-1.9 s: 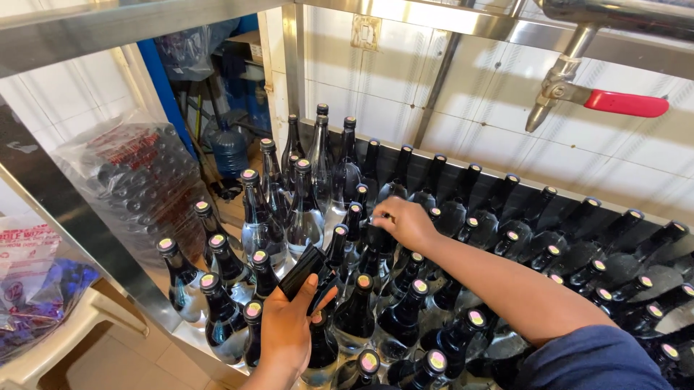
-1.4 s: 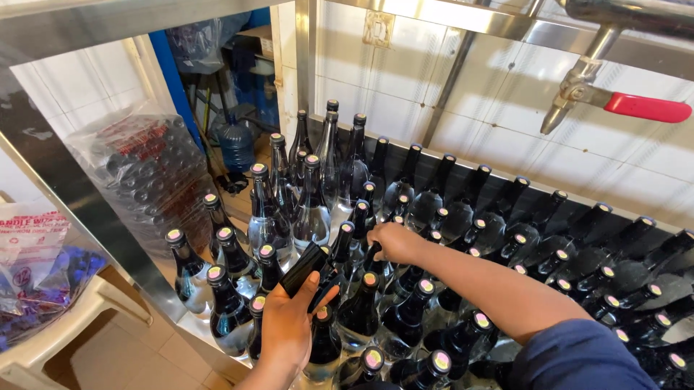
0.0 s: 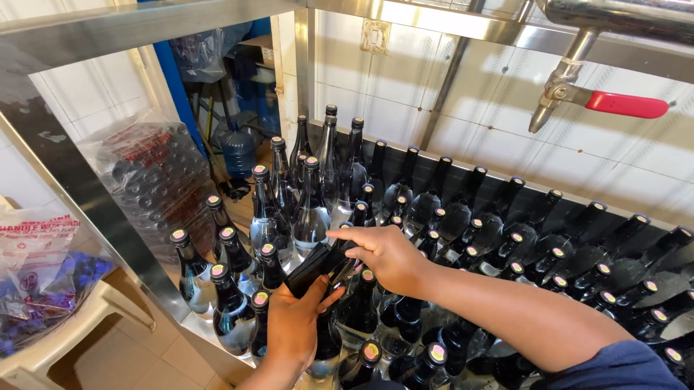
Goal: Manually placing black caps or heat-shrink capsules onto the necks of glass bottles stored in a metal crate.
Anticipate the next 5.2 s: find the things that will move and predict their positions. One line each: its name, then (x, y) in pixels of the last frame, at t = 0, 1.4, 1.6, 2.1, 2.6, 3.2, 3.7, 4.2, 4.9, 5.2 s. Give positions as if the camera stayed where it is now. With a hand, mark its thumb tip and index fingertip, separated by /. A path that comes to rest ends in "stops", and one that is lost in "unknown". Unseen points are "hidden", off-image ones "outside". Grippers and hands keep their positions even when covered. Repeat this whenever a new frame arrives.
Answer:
bunch of black shrink capsules: (312, 271) (301, 273) (299, 272) (297, 274) (299, 275) (295, 278) (301, 278) (304, 273) (295, 282) (291, 286)
black shrink capsule: (337, 255) (408, 216) (407, 214) (401, 213) (390, 222) (390, 226) stops
black shrink capsule: hidden hidden hidden hidden hidden hidden hidden (331, 258) (412, 191) (417, 200)
left hand: (323, 276)/(331, 273) (306, 277)/(309, 280) (307, 275)/(309, 281) (307, 277)/(307, 282) (310, 277)/(313, 282) (305, 281)/(308, 295) (307, 279)/(309, 276) (317, 280)/(326, 276) (305, 284)/(311, 285) (301, 289)/(302, 284)
right hand: (355, 248)/(328, 237) (407, 212)/(402, 208) (418, 211)/(412, 208) (407, 207)/(405, 208) (392, 228)/(380, 217) (387, 234)/(393, 213) (382, 221)/(386, 194) (336, 248)/(369, 255) (415, 182)/(425, 183) (420, 192)/(427, 194)

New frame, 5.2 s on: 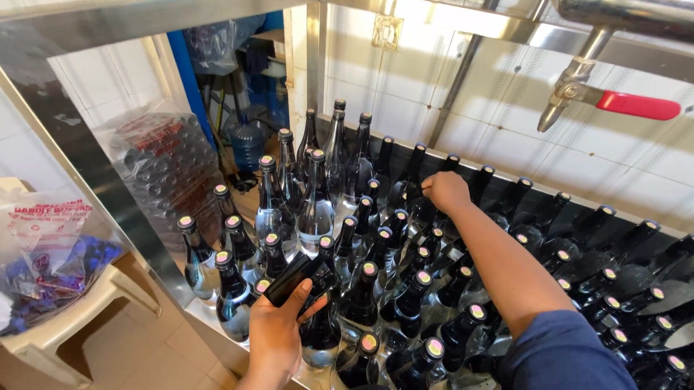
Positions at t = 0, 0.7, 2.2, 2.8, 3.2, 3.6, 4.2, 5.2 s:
bunch of black shrink capsules: (295, 280) (303, 283) (364, 340) outside outside (416, 347) (401, 332) (405, 341)
black shrink capsule: (424, 199) (398, 199) hidden hidden hidden (411, 207) stops
black shrink capsule: hidden hidden (404, 357) outside outside (497, 277) (429, 249) (421, 256)
left hand: (304, 283)/(306, 278) (313, 285)/(316, 281) (386, 350)/(388, 331) outside outside (427, 351)/(425, 337) (409, 327)/(405, 322) (413, 338)/(411, 334)
right hand: (427, 191)/(434, 194) (404, 208)/(394, 183) (401, 374)/(415, 361) outside outside (516, 287)/(501, 276) (426, 236)/(420, 234) (420, 268)/(410, 240)

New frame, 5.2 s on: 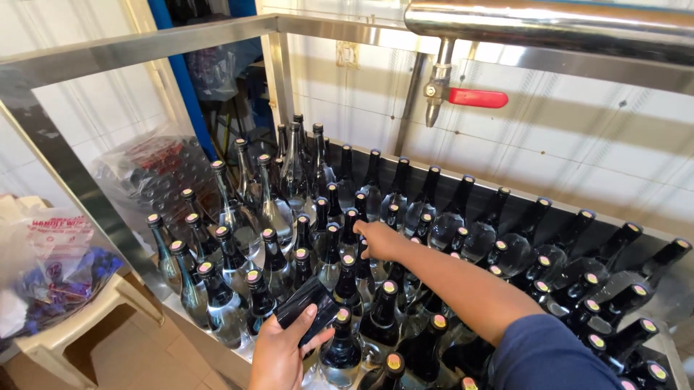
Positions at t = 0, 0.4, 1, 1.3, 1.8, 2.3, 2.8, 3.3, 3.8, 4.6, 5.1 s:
bunch of black shrink capsules: (307, 307) (297, 302) (302, 294) (299, 295) (294, 296) (294, 295) (301, 302) (299, 302) (300, 301) (311, 299) (309, 297)
black shrink capsule: hidden hidden (320, 283) (322, 287) (394, 223) (380, 224) (378, 230) stops
left hand: (311, 303)/(316, 303) (302, 292)/(277, 313) (308, 297)/(304, 318) (307, 298)/(314, 285) (298, 295)/(305, 296) (297, 295)/(303, 290) (307, 297)/(310, 302) (306, 297)/(309, 301) (305, 293)/(308, 290) (318, 304)/(320, 289) (312, 301)/(317, 291)
right hand: (362, 259)/(355, 234) (328, 225)/(331, 222) (327, 274)/(338, 270) (338, 288)/(331, 280) (403, 218)/(414, 219) (380, 233)/(368, 219) (375, 243)/(375, 221) (380, 240)/(380, 218) (321, 277)/(316, 261) (335, 281)/(340, 282) (340, 289)/(345, 290)

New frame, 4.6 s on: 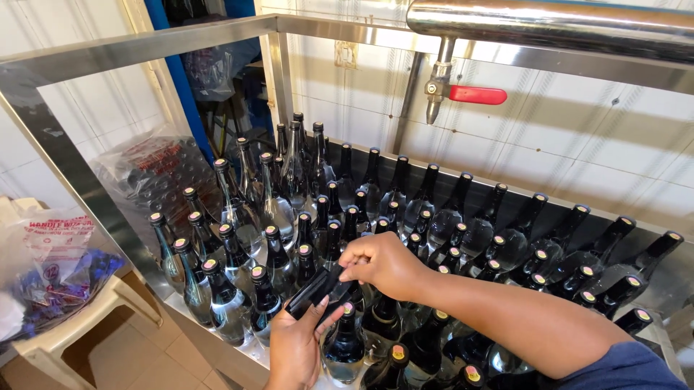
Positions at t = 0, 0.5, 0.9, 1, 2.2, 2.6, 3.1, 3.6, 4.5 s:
bunch of black shrink capsules: (314, 294) (313, 291) (312, 289) (312, 289) (306, 300) (304, 301) (303, 301) (300, 304) (306, 298)
black shrink capsule: (337, 281) (335, 285) (336, 287) (337, 284) (389, 205) (389, 200) (385, 202) (387, 207) hidden
left hand: (322, 298)/(324, 284) (316, 295)/(320, 286) (316, 295)/(322, 284) (317, 292)/(321, 280) (310, 299)/(313, 305) (309, 303)/(305, 324) (307, 302)/(309, 298) (306, 302)/(310, 300) (309, 296)/(312, 291)
right hand: (339, 275)/(344, 275) (344, 282)/(348, 284) (353, 278)/(342, 279) (357, 280)/(337, 284) (393, 209)/(386, 202) (387, 208)/(388, 186) (385, 213)/(385, 191) (389, 216)/(385, 202) (340, 202)/(341, 203)

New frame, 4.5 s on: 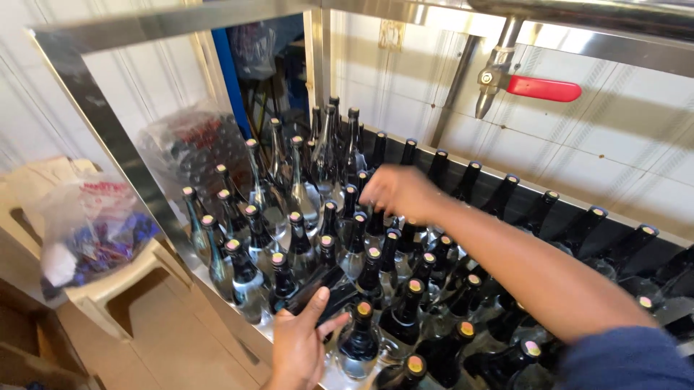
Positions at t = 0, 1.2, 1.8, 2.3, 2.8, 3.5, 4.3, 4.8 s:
bunch of black shrink capsules: (320, 292) (398, 243) (397, 239) (396, 240) (393, 239) (391, 239) (388, 237) (382, 233)
black shrink capsule: hidden (442, 231) (438, 254) (422, 260) (418, 262) (418, 265) stops
left hand: (323, 291)/(327, 285) (398, 243)/(400, 233) (398, 240)/(394, 228) (399, 240)/(395, 230) (395, 241)/(393, 232) (393, 240)/(390, 229) (399, 239)/(391, 230) (393, 240)/(388, 227)
right hand: (365, 197)/(367, 197) (465, 226)/(453, 216) (431, 240)/(436, 230) (419, 266)/(417, 229) (419, 267)/(418, 250) (417, 271)/(417, 258) (408, 228)/(414, 225) (416, 226)/(405, 202)

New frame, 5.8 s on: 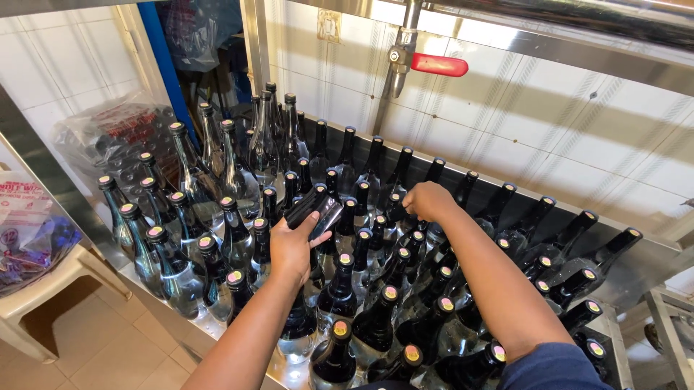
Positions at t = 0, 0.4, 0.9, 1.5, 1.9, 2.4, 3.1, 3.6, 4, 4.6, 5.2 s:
black shrink capsule: (408, 216) (381, 222) (377, 224) (376, 224) (374, 226) (375, 226) hidden hidden (377, 228) stops
black shrink capsule: hidden hidden hidden hidden hidden hidden (329, 201) (327, 202) (408, 181) (405, 196) (391, 192)
right hand: (409, 209)/(404, 212) (378, 211)/(378, 208) (378, 225)/(374, 219) (376, 233)/(373, 215) (375, 235)/(373, 220) (373, 234)/(372, 219) (329, 210)/(335, 201) (334, 200)/(333, 189) (403, 184)/(399, 172) (404, 190)/(403, 189) (387, 202)/(393, 170)

